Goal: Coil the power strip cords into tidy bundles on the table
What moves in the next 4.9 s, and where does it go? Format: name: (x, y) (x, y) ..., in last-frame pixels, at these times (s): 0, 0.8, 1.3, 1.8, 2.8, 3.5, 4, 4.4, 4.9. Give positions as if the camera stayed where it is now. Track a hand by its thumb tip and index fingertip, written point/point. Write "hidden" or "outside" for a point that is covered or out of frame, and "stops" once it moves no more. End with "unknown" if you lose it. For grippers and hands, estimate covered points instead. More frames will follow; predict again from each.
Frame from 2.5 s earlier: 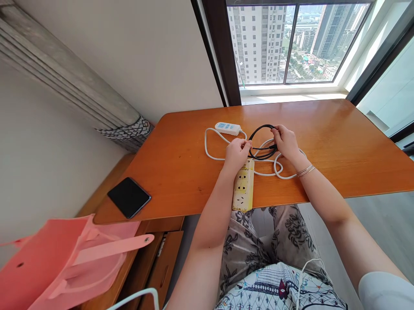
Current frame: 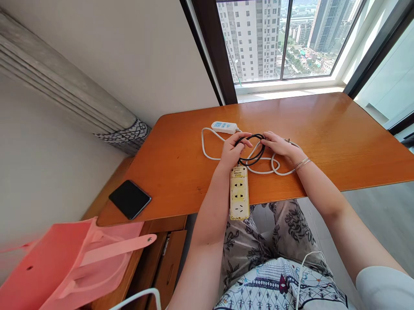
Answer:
yellow power strip with black cord: (239, 189) (242, 193) (244, 183) (243, 183) (244, 179) (248, 177) (250, 177) (254, 177) (250, 179)
left hand: (246, 144)/(251, 135) (247, 138)/(254, 145) (243, 136)/(254, 136) (242, 137)/(247, 142) (237, 130)/(239, 139) (234, 127)/(236, 137) (234, 125)/(238, 135) stops
right hand: (260, 140)/(263, 144) (264, 132)/(265, 137) (268, 128)/(269, 134) (264, 130)/(265, 128) (266, 136)/(263, 133) (256, 143)/(260, 136) (252, 137)/(256, 131) (254, 131)/(259, 123) (257, 134)/(260, 126)

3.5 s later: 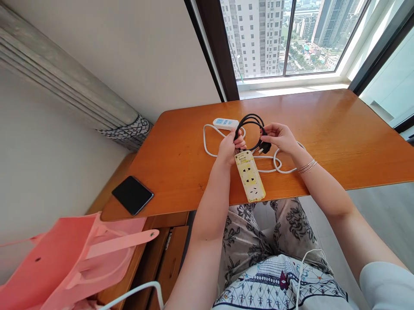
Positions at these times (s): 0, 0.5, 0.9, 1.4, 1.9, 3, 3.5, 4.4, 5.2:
yellow power strip with black cord: (249, 174) (251, 174) (255, 174) (252, 177) (254, 177) (248, 169) (248, 172) (268, 149) (265, 155)
left hand: (235, 124)/(238, 134) (236, 122)/(239, 132) (237, 121)/(241, 133) (239, 122)/(242, 134) (241, 120)/(246, 134) (231, 127)/(232, 148) (240, 130)/(238, 149) (255, 131)/(253, 141) (262, 138)/(259, 140)
right hand: (258, 140)/(261, 133) (253, 134)/(258, 128) (256, 128)/(261, 120) (259, 130)/(262, 123) (264, 121)/(264, 114) (247, 200)/(238, 175) (259, 203)/(243, 190) (281, 133)/(277, 137) (277, 139)/(275, 142)

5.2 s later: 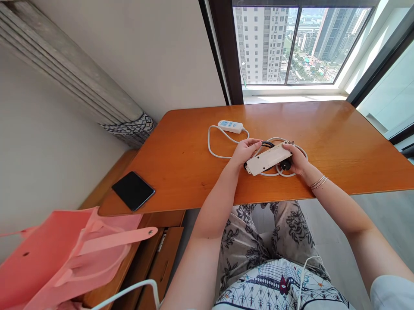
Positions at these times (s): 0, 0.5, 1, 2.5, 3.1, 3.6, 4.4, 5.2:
yellow power strip with black cord: (268, 158) (271, 155) (279, 151) (279, 140) (280, 141) (282, 141) (305, 126) (322, 123)
left hand: (266, 142)/(263, 143) (254, 129)/(261, 139) (272, 153)/(265, 142) (269, 146)/(259, 138) (270, 145)/(259, 138) (274, 147)/(260, 140) (263, 137)/(263, 137) (271, 151)/(269, 143)
right hand: (280, 144)/(277, 146) (285, 139)/(279, 142) (292, 133)/(287, 138) (285, 144)/(288, 135) (289, 139)/(290, 138) (285, 141)/(290, 137) (308, 123)/(312, 125) (326, 121)/(333, 124)

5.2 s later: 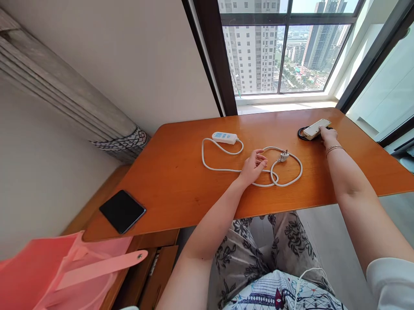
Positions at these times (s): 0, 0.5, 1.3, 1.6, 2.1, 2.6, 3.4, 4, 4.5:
left hand: (266, 161)/(263, 153) (267, 162)/(266, 153) (266, 166)/(268, 164) (266, 167)/(268, 166) (264, 164)/(266, 163) (254, 158)/(255, 156) (253, 158)/(256, 156) (207, 142)/(204, 142) (240, 150)/(235, 158)
right hand: (318, 127)/(325, 130) (318, 133)/(331, 130) (307, 144)/(318, 131) (306, 140)/(316, 129) (299, 138)/(310, 128) (275, 149)/(274, 145) (288, 138)/(290, 139) (344, 136)/(344, 135) unknown

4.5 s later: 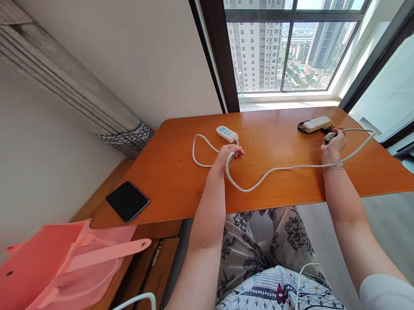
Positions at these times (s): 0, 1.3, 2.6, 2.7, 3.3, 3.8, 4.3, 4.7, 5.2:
white power strip with white cord: (227, 134) (226, 134) (226, 135) (226, 133) (187, 133) stops
left hand: (241, 146)/(236, 153) (264, 161)/(262, 166) (230, 153)/(230, 154) (222, 142)/(222, 149) (197, 151)/(200, 149) (257, 154)/(254, 158) (285, 163)/(284, 167) (237, 154)/(238, 156) (240, 150)/(231, 159)

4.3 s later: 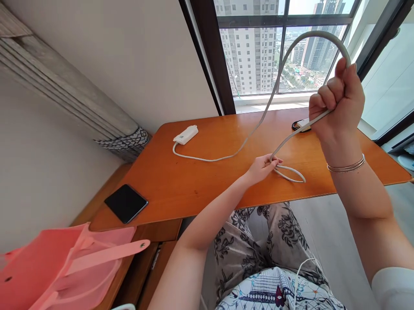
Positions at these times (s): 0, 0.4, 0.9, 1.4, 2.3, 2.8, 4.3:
left hand: (279, 161)/(278, 165) (232, 154)/(233, 156) (235, 149)/(226, 158) (249, 168)/(242, 173) (225, 131)/(231, 134) (250, 150)/(252, 146) (263, 171)/(261, 175)
right hand: (346, 61)/(324, 65) (333, 90)/(343, 102) (314, 139)/(328, 131) (256, 202)/(253, 204) (279, 123)/(280, 122) (251, 163)/(251, 157) (269, 159)/(255, 150)

